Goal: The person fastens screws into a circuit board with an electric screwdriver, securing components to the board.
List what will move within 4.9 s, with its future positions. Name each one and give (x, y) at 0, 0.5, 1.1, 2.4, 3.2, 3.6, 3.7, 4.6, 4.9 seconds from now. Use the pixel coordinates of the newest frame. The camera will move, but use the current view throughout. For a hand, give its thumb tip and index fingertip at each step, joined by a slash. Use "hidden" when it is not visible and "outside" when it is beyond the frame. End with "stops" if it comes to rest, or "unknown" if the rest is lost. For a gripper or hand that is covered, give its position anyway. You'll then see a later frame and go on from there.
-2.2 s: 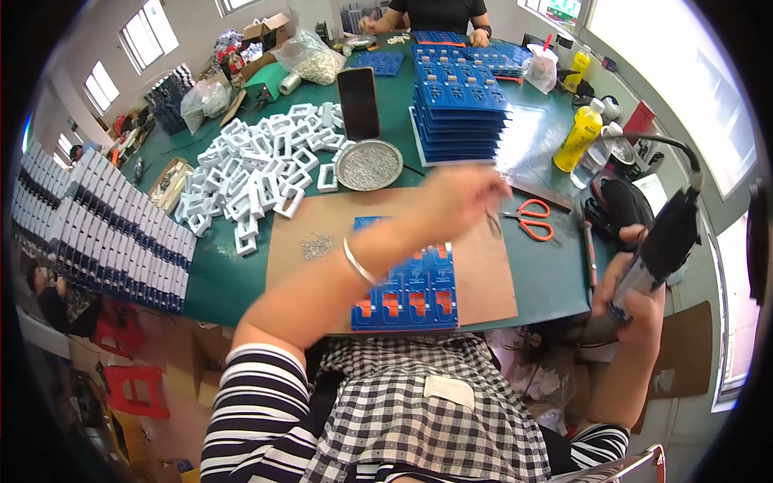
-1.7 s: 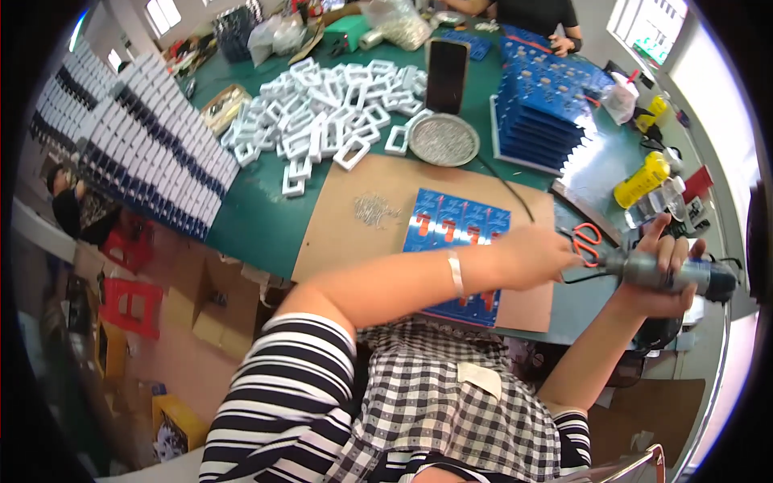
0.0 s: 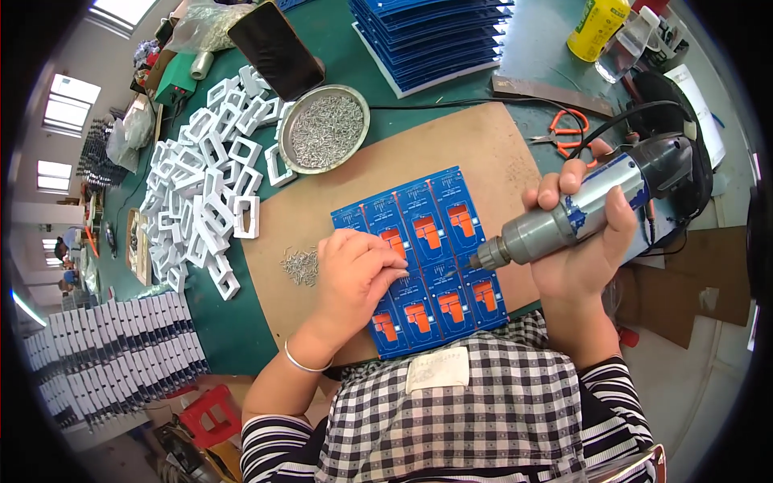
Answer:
black and silver electric screwdriver: (592, 199) (598, 200) (550, 230) (534, 116) (561, 190) (566, 178) (563, 175) (580, 168) (610, 173)
left hand: (397, 274)/(398, 266) (403, 268)/(408, 259) (412, 266)/(409, 254) (440, 326)/(435, 287) (323, 244)/(317, 241) (310, 245)/(306, 245) (308, 245)/(304, 246) (384, 276)/(380, 270) (398, 277)/(395, 271)
right hand: (626, 187)/(593, 140) (607, 209)/(574, 128) (444, 277)/(464, 150) (528, 108)/(510, 58) (562, 200)/(531, 186) (556, 170)/(546, 111) (556, 170)/(540, 111) (599, 182)/(559, 103) (634, 185)/(590, 90)

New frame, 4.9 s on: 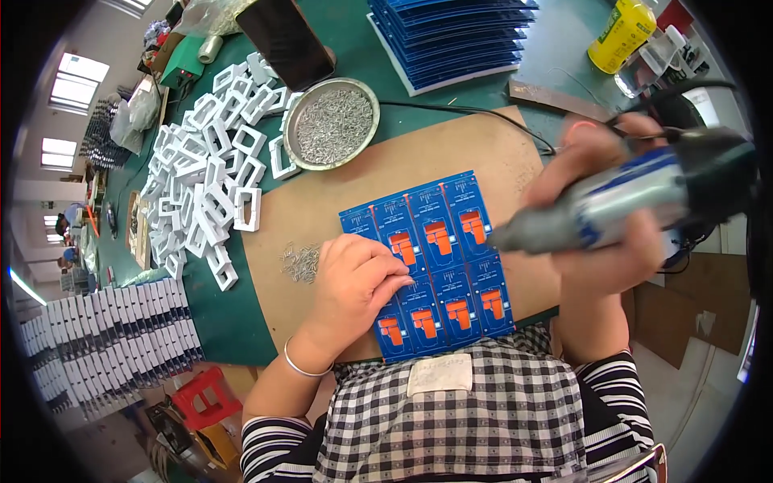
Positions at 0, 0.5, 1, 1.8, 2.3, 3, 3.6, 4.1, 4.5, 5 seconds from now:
black and silver electric screwdriver: (628, 199) (615, 197) (621, 212) (573, 248) (501, 237) (596, 184) (617, 198) (641, 209) (640, 202) (617, 203)
left hand: (398, 278)/(396, 271) (398, 273)/(395, 268) (422, 273)/(422, 264) (427, 267)/(423, 254) (422, 272)/(428, 233) (347, 244)/(336, 226) (322, 243)/(319, 238) (427, 262)/(431, 256) (442, 260)/(447, 254) (449, 258)/(451, 245)
right hand: (652, 217)/(616, 108) (616, 220)/(589, 121) (579, 245)/(571, 119) (437, 284)/(446, 180) (413, 297)/(405, 192) (610, 186)/(576, 102) (629, 212)/(596, 132) (650, 231)/(622, 130) (634, 230)/(608, 131) (516, 263)/(541, 134)

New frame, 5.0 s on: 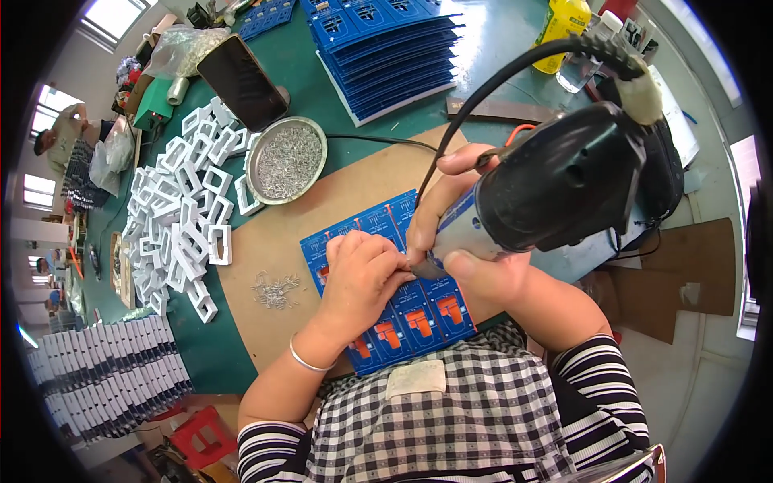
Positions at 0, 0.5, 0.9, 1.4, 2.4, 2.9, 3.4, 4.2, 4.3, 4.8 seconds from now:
black and silver electric screwdriver: (531, 199) (451, 252) (475, 175) (544, 199) (587, 203) (579, 198) (557, 213) (480, 164) (471, 143) (446, 180)
left hand: (405, 275)/(404, 263) (403, 277)/(404, 255) (418, 272)/(412, 243) (307, 276)/(303, 273) (405, 281)/(406, 274) (408, 273)/(411, 262) (410, 272)/(413, 258) (265, 297)/(259, 285) (271, 293)/(264, 283) (281, 300)/(279, 292)
right hand: (439, 270)/(450, 152) (369, 305)/(368, 198) (445, 209)/(434, 127) (559, 206)/(525, 124) (579, 229)/(552, 139) (538, 241)/(525, 131) (430, 285)/(444, 175) (417, 240)/(412, 147) (457, 162)/(432, 112) (474, 142)/(424, 116)

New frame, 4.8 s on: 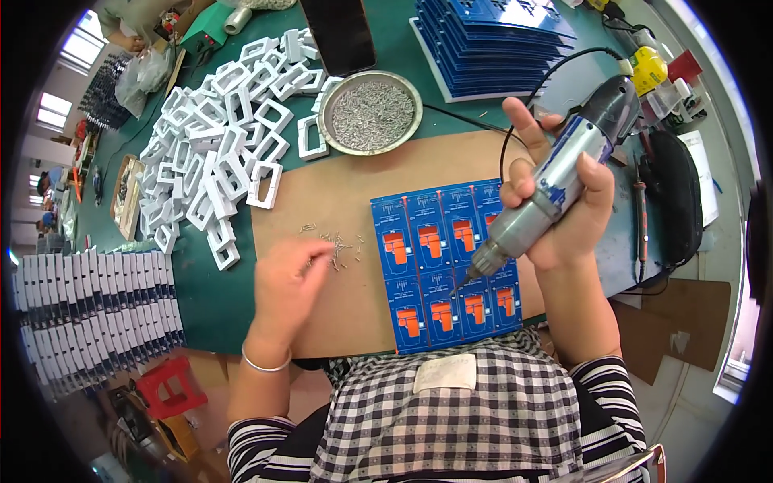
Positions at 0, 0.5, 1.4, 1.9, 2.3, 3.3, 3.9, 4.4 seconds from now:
black and silver electric screwdriver: (559, 178) (563, 180) (561, 182) (563, 187) (555, 209) (498, 188) (552, 209) (542, 192)
left hand: (326, 259)/(326, 250) (402, 277)/(406, 270) (401, 279)/(405, 272) (401, 273)/(404, 267) (405, 273)/(403, 263) (323, 240)/(325, 231) (351, 236)/(350, 243) (377, 275)/(377, 269)
right hand: (595, 155)/(552, 117) (572, 198)/(527, 119) (512, 226)/(505, 139) (507, 237)/(500, 135) (450, 286)/(470, 161) (437, 244)/(445, 143) (490, 262)/(488, 149) (504, 235)/(490, 139)

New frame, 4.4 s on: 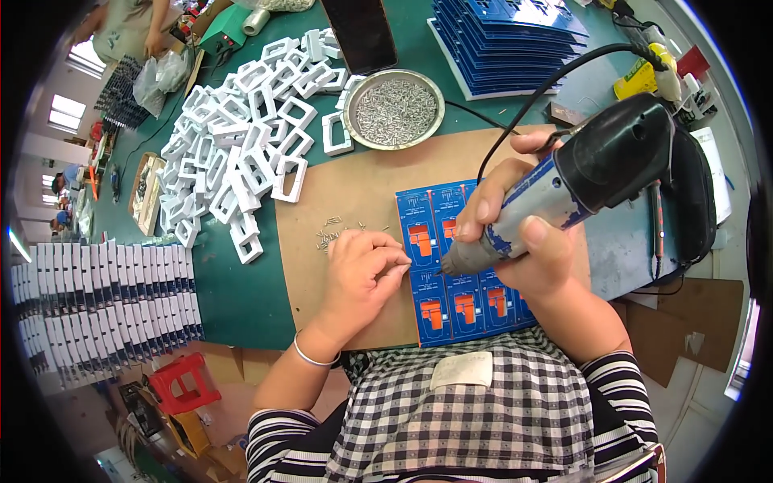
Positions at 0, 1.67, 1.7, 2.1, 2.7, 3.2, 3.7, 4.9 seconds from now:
black and silver electric screwdriver: (565, 181) (460, 240) (460, 231) (500, 161) (583, 248) (550, 303) (526, 308) (609, 262)
left hand: (401, 269)/(402, 263) (349, 245)/(347, 237) (350, 245)/(349, 237) (376, 256)/(378, 257) (404, 300)/(408, 294) (405, 302)/(411, 293) (426, 345)/(413, 283) (377, 239)/(379, 235)
right hand: (531, 221)/(515, 132) (373, 303)/(369, 194) (378, 297)/(372, 194) (459, 214)/(448, 119) (556, 287)/(537, 169) (450, 355)/(474, 223) (420, 329)/(416, 255) (593, 289)/(585, 178)

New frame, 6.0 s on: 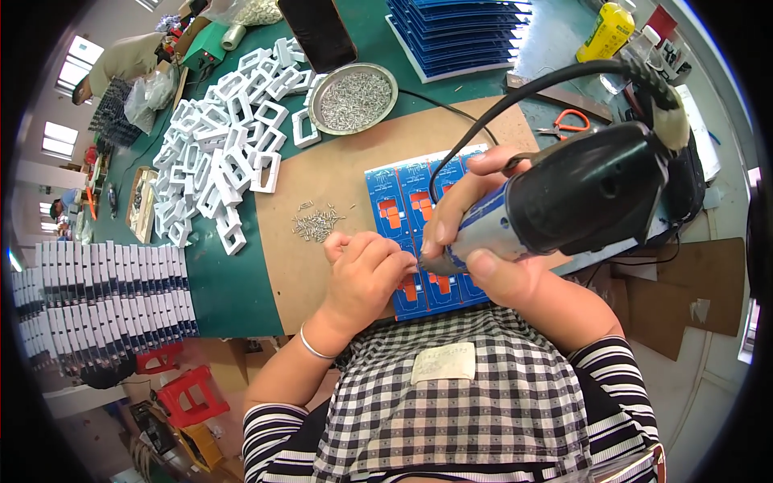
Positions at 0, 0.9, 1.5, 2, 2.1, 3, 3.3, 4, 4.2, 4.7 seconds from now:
black and silver electric screwdriver: (546, 205) (494, 242) (541, 168) (577, 184) (578, 187) (553, 231) (556, 233) (493, 260) (488, 207) (529, 175)
left hand: (408, 269)/(406, 264) (346, 219)/(345, 216) (364, 220)/(367, 222) (413, 271)/(418, 264) (412, 271)/(417, 263) (413, 271)/(417, 259) (415, 270)/(419, 258) (322, 229)/(319, 222) (334, 225)/(333, 223) (355, 250)/(353, 250)
right hand: (461, 254)/(465, 160) (406, 300)/(398, 219) (518, 188)/(501, 116) (538, 219)/(531, 130) (532, 223)/(529, 131) (454, 283)/(470, 176) (453, 288)/(472, 175) (390, 334)/(383, 203) (400, 273)/(392, 194) (540, 167)/(514, 112)

